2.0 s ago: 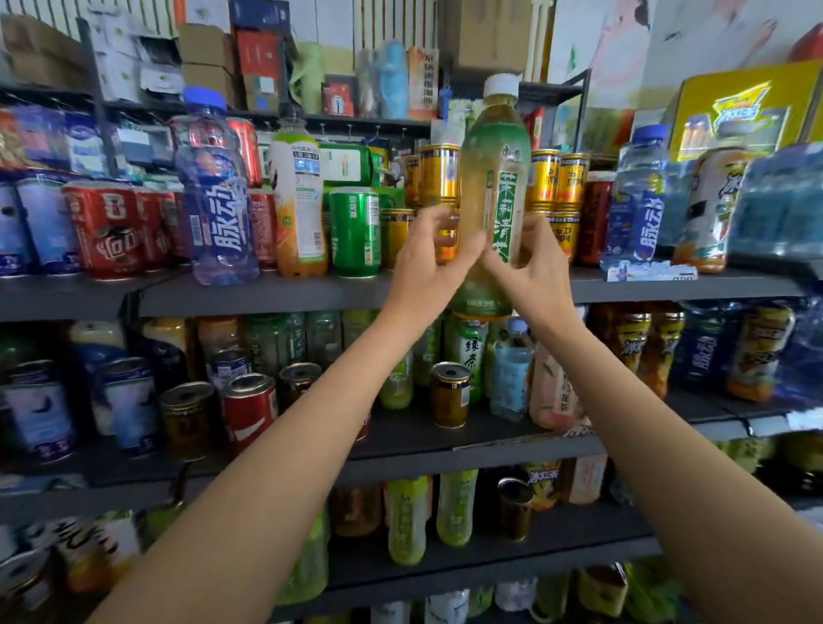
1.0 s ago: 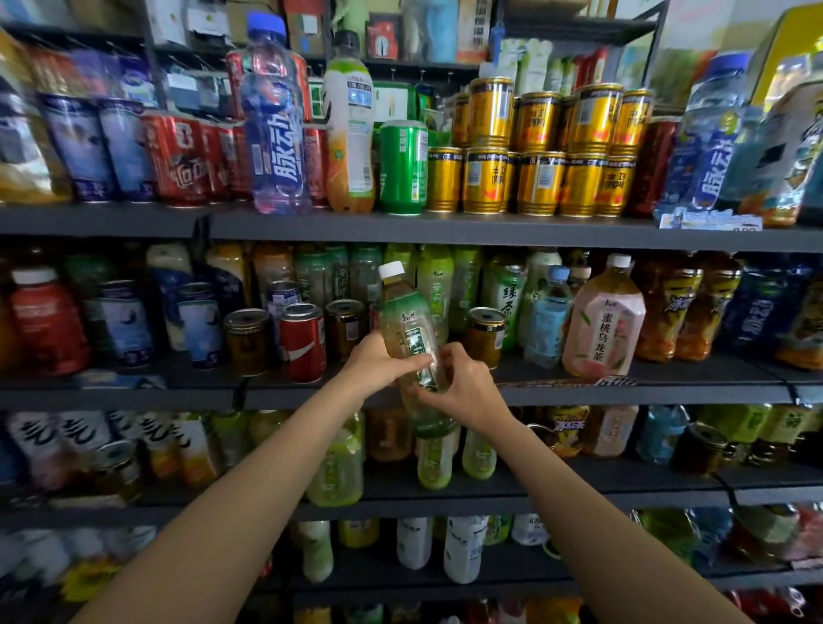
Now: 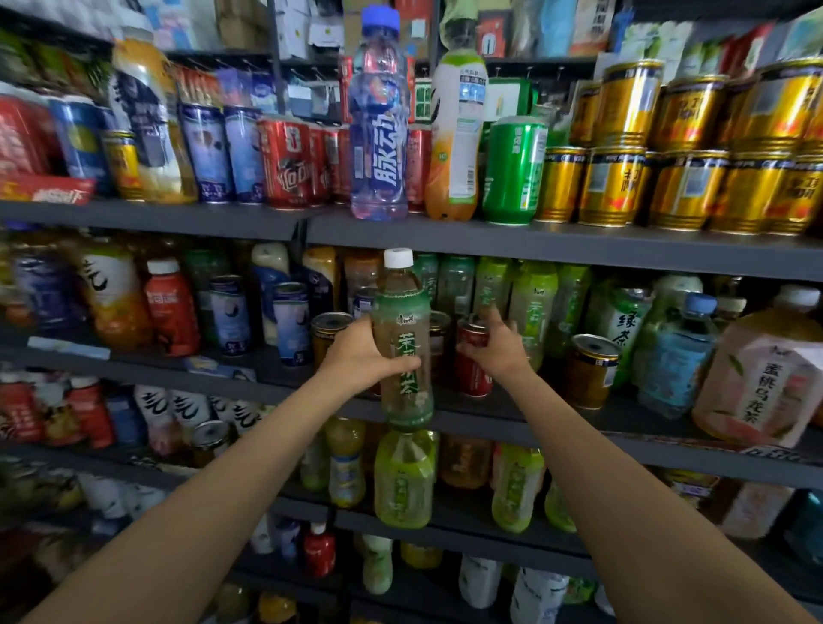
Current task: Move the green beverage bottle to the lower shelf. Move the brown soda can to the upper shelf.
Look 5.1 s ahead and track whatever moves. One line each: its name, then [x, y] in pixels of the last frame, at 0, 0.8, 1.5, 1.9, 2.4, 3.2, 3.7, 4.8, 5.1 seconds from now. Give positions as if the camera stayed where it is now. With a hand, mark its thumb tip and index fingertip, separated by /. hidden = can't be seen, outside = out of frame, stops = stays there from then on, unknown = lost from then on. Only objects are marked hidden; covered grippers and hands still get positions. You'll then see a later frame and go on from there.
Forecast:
green tea bottle with white cap: [403, 341] [409, 341] [439, 328] [451, 305] stops
gold-brown drink can: [437, 340] [457, 358] [475, 375] [476, 370] [477, 373] [476, 370] [433, 266] [665, 188] [671, 185]
red cola can: [472, 356] [537, 361] stops
left hand: [421, 358]/[403, 325] [422, 356]/[402, 323] [451, 339]/[419, 314] [455, 332]/[431, 305] [442, 372]/[456, 335] [455, 376]/[466, 353] [457, 285]/[431, 244] [619, 222]/[628, 177] [613, 299]/[621, 295]
right hand: [456, 345]/[479, 314] [434, 337]/[435, 317] [490, 347]/[481, 336] [487, 354]/[481, 338] [487, 348]/[483, 337] [464, 371]/[477, 338] [420, 251]/[452, 206] [650, 179]/[710, 159] [687, 266]/[675, 268]

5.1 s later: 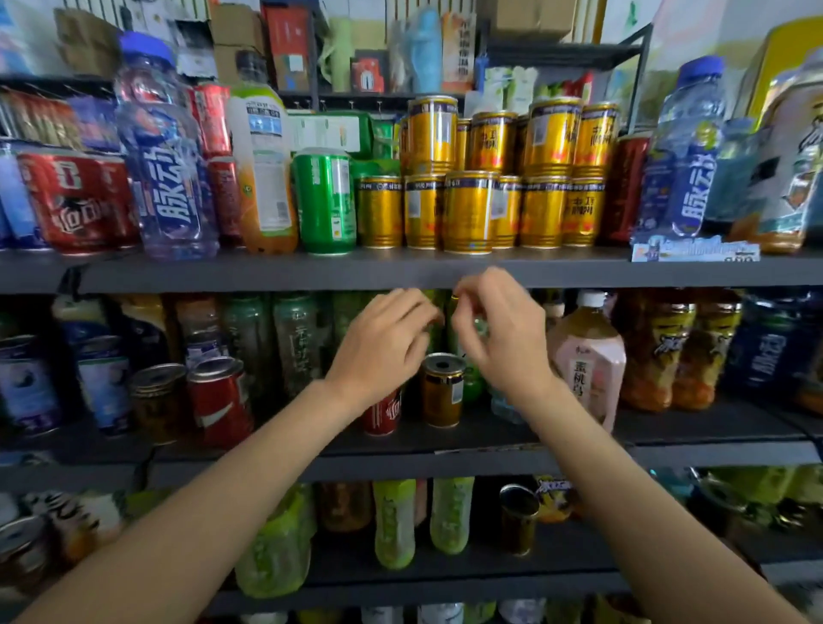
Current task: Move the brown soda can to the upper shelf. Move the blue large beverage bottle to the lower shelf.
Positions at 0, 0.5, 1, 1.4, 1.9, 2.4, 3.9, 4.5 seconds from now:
gold-brown drink can: [469, 212] [469, 212] [469, 212] [469, 212] [471, 212] [491, 203] stops
gold-brown drink can: [442, 390] [437, 388] [466, 324] [538, 163] [527, 212] stops
blue sports drink bottle: [682, 154] [682, 154] [682, 154] [682, 154] [682, 154] [699, 147] outside outside
left hand: [418, 322]/[430, 317] [396, 396]/[406, 354] [484, 384]/[455, 315] [514, 215]/[483, 189] [478, 222]/[439, 212] [499, 200]/[462, 158] outside outside
right hand: [465, 285]/[461, 287] [421, 386]/[452, 368] [429, 318]/[495, 271] [508, 157]/[579, 139] [513, 202]/[569, 182] [657, 138]/[706, 104] outside outside

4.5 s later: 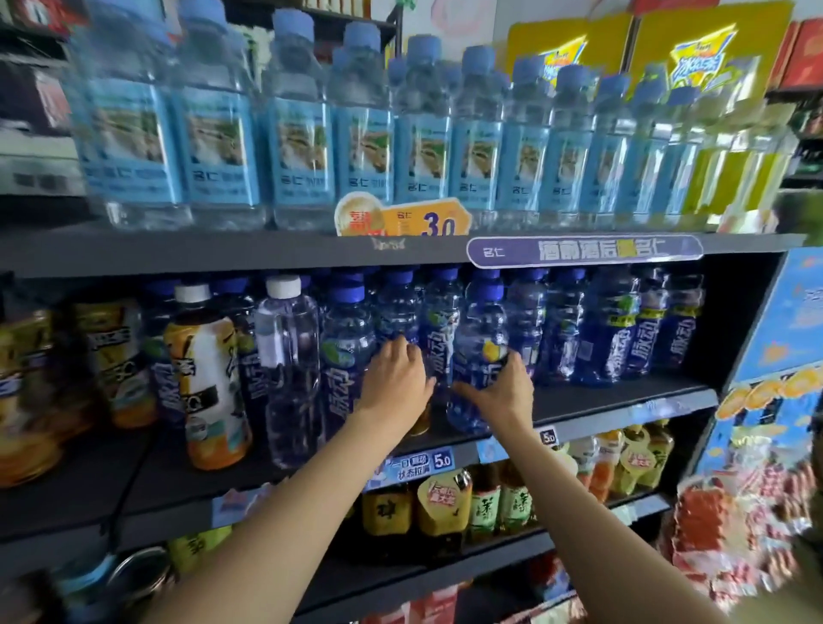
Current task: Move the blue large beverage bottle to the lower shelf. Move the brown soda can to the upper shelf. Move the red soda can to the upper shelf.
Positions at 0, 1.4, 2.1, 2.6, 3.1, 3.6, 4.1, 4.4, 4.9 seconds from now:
blue sports drink bottle: [480, 350] [452, 402] hidden hidden hidden hidden hidden hidden hidden
gold-brown drink can: [419, 419] outside outside outside outside outside outside outside outside
left hand: [433, 366]/[411, 334] outside unknown
right hand: [451, 381]/[497, 354] outside outside outside outside outside outside outside outside

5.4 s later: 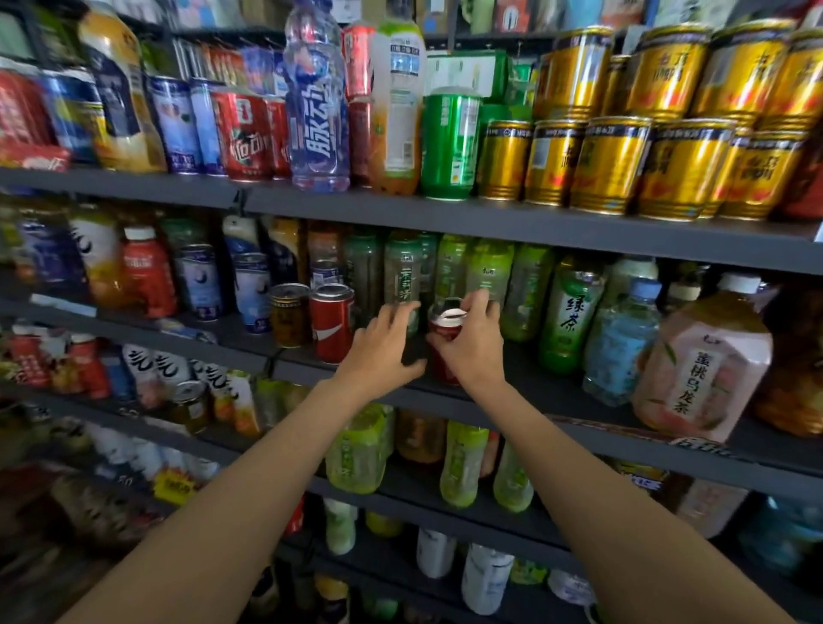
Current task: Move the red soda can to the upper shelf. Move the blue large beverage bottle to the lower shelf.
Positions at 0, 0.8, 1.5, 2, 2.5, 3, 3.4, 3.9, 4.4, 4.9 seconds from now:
red cola can: [446, 340] [177, 111] [234, 130] [275, 132] stops
blue sports drink bottle: [316, 93] [316, 93] [316, 93] [316, 93] [316, 93] [321, 84] outside outside outside outside
left hand: [426, 358]/[416, 299] [211, 132]/[160, 99] [234, 137]/[214, 106] [243, 151]/[239, 116] [241, 153]/[240, 116] [249, 119]/[261, 99] [453, 58]/[470, 30] outside outside outside
right hand: [428, 333]/[463, 306] [195, 139]/[203, 85] [236, 140]/[238, 123] [254, 167]/[265, 148] [267, 111]/[281, 82] [285, 135]/[339, 117] [436, 103]/[545, 48] outside outside outside

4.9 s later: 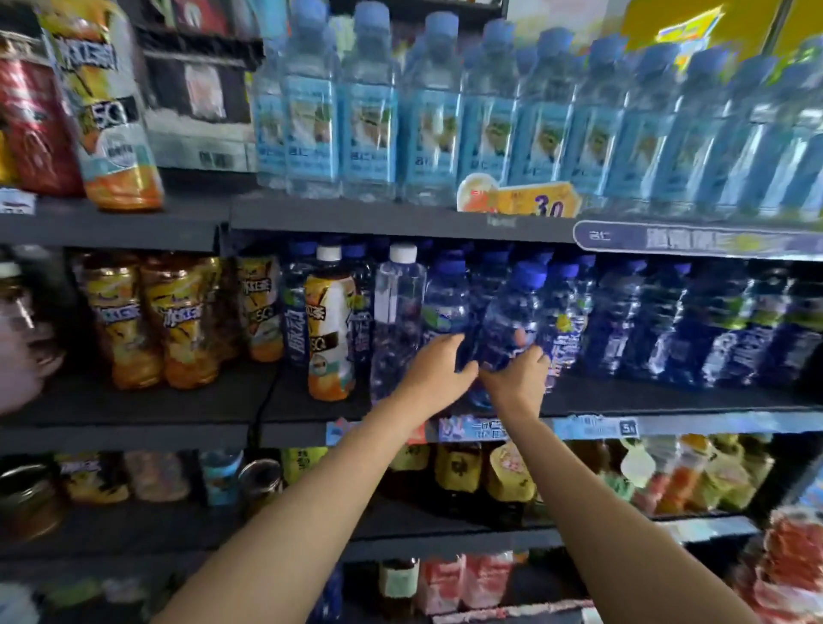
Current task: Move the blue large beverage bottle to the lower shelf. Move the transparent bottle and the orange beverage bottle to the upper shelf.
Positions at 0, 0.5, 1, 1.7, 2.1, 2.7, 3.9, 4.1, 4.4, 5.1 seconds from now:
blue sports drink bottle: [509, 335] [490, 330] stops
transparent water bottle with white cap: [397, 322] [407, 320] [393, 331] outside outside [13, 70] [26, 73] stops
orange iced tea bottle with white cap: [103, 96] [103, 96] [103, 96] [103, 96] [103, 96] [103, 96] [67, 73] [37, 76] [145, 286] [231, 330]
left hand: [477, 358]/[460, 327] [418, 333]/[399, 322] [418, 371]/[388, 342] outside outside [22, 50]/[7, 51] outside/[21, 47] [10, 102]/[11, 51] [95, 336]/[112, 270] [225, 333]/[216, 318]
right hand: [473, 367]/[521, 354] [475, 371]/[508, 358] [387, 390]/[407, 346] outside [13, 62]/[27, 57] [86, 110]/[92, 80] [23, 133]/[91, 135] outside/[65, 132] [87, 360]/[154, 317] [213, 366]/[254, 344]

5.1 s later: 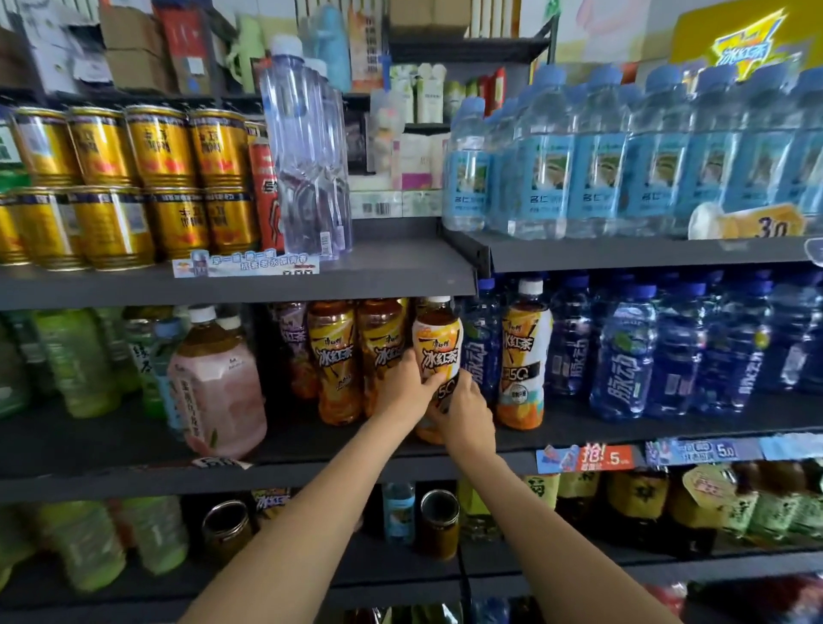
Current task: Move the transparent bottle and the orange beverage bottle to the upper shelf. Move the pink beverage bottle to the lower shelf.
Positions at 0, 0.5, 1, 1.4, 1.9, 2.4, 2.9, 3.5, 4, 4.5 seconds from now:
orange iced tea bottle with white cap: [436, 364] [428, 349] [422, 352] [422, 352] [422, 352] [422, 352] [422, 352] hidden hidden hidden
large pink peach tea bottle: [216, 386] [216, 386] [216, 386] [209, 385] [200, 385] [165, 465] outside outside outside outside
left hand: [443, 368]/[421, 354] [425, 403]/[418, 360] [339, 394]/[342, 374] [130, 420]/[134, 391] [120, 458]/[133, 406] [154, 520]/[154, 443] outside outside outside outside
right hand: [427, 400]/[454, 376] [433, 393]/[441, 399] [359, 388]/[349, 385] [176, 402]/[258, 365] [177, 406]/[243, 363] [120, 507]/[205, 411] outside outside outside outside

